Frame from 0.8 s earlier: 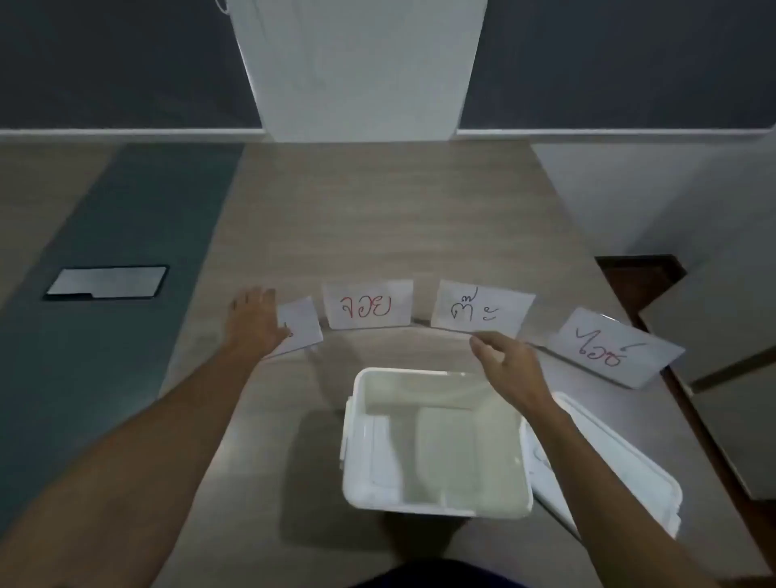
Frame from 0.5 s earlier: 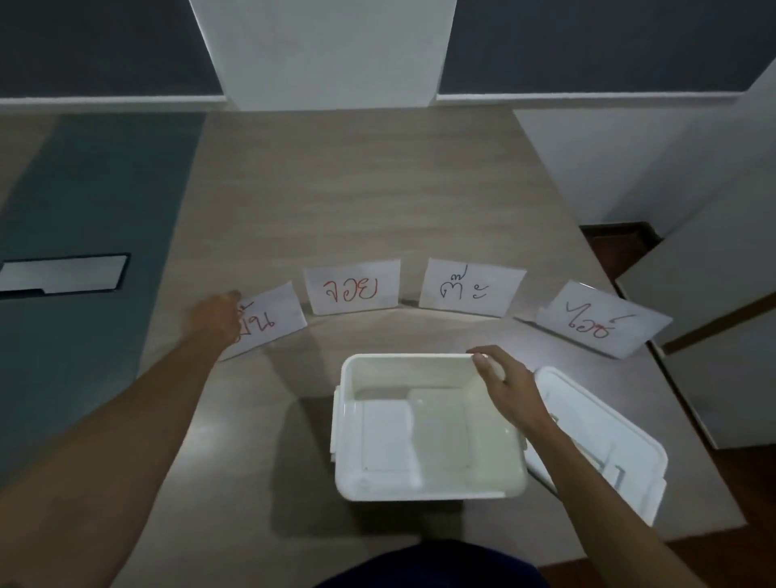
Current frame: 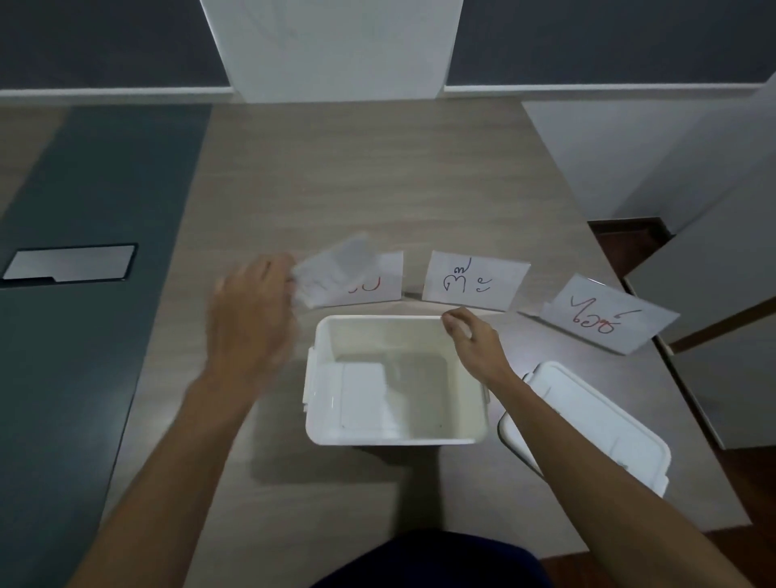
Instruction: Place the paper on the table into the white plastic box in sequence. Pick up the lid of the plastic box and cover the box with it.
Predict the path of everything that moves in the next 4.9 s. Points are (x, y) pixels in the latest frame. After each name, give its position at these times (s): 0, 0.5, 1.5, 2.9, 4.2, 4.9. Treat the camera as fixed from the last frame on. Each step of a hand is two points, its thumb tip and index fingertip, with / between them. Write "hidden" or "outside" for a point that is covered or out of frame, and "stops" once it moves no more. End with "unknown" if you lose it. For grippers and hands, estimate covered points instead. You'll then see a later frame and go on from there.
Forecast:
paper name card with red text จอย: (364, 281) (364, 281) (428, 324) hidden hidden hidden
paper name card with blue text ต๊ะ: (473, 280) (473, 280) (473, 280) (414, 342) hidden hidden
paper name card with red text ไอซ์: (606, 314) (606, 314) (606, 314) (606, 314) (511, 254) hidden
white plastic box: (396, 379) (398, 378) (412, 369) (422, 363) (449, 344) (440, 343)
left hand: (272, 288)/(283, 276) (409, 410)/(382, 433) (383, 327)/(390, 325) (342, 342)/(342, 319) (379, 319)/(378, 301) (378, 314)/(368, 288)
right hand: (448, 317)/(441, 324) (454, 314)/(444, 324) (465, 305)/(455, 315) (451, 329)/(441, 323) (554, 248)/(554, 243) (563, 340)/(554, 338)

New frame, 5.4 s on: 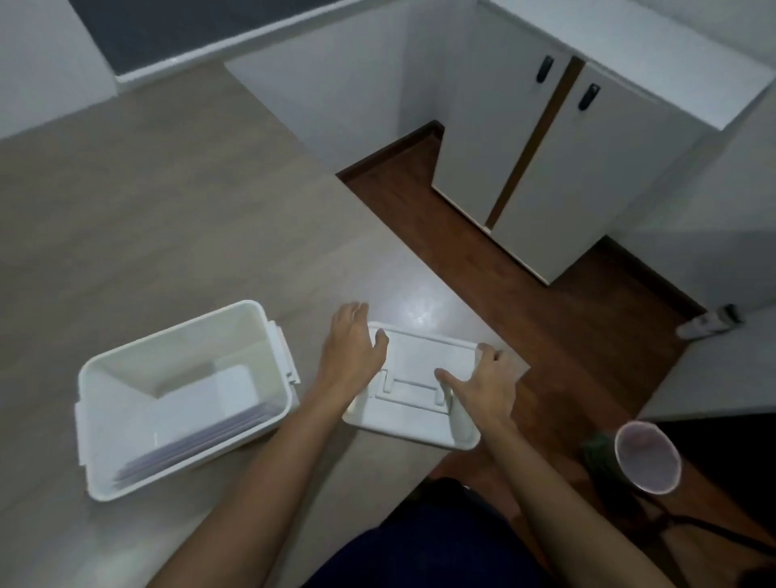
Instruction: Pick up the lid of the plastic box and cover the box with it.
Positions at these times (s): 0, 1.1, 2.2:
white plastic lid with handle: (415, 387) (230, 333) (158, 391)
left hand: (378, 331)/(361, 307) (139, 326)/(101, 327) (108, 431)/(81, 432)
right hand: (437, 372)/(478, 355) (287, 312)/(331, 305) (203, 349)/(251, 308)

